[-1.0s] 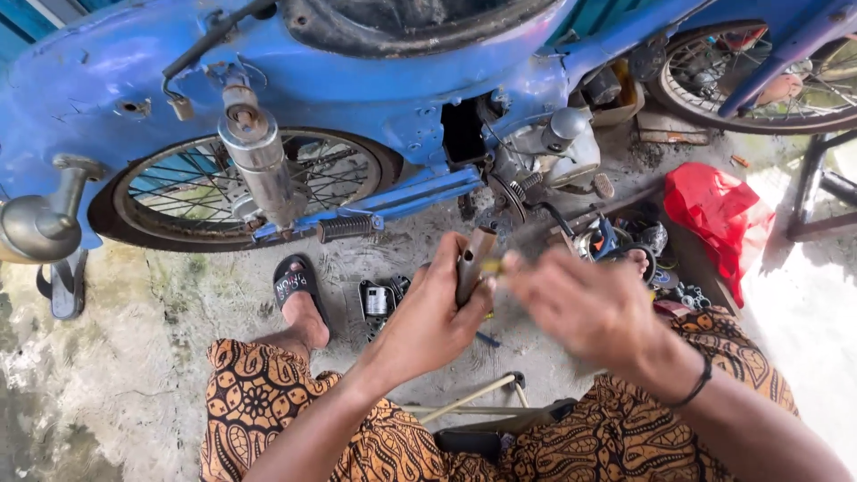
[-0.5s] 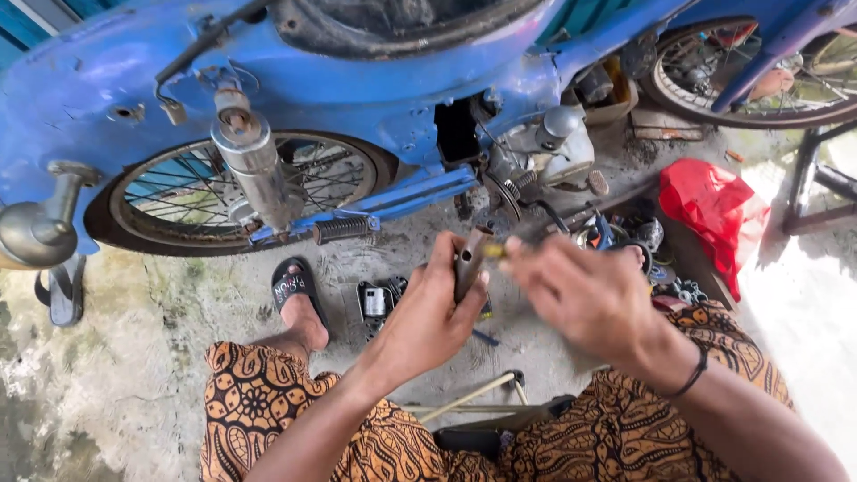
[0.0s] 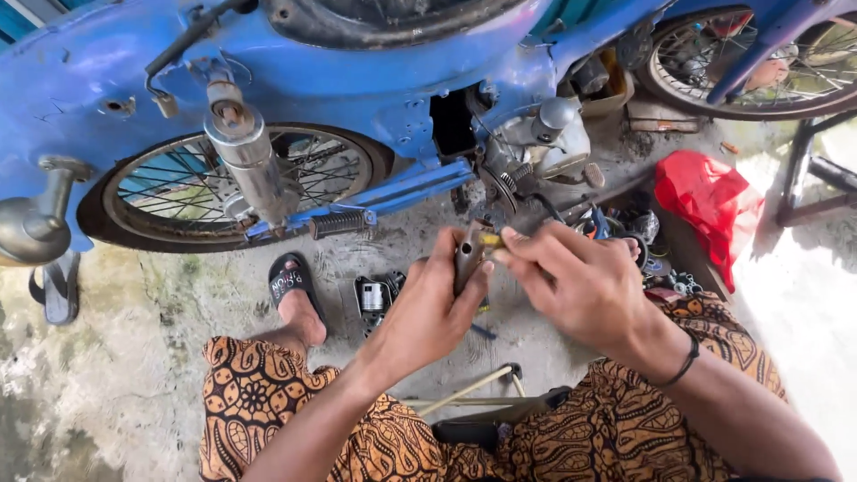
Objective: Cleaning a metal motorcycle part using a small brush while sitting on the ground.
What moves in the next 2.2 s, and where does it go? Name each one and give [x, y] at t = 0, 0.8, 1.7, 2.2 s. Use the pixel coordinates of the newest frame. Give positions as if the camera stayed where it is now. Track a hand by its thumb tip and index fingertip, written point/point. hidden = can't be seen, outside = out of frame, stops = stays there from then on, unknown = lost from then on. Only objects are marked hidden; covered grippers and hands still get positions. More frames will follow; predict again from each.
small yellow-handled wire brush: [512, 242] [585, 212] [581, 226] [601, 204]
right hand: [502, 255]/[510, 262] [519, 242]/[555, 222] [522, 254]/[567, 230] [534, 233]/[568, 220]

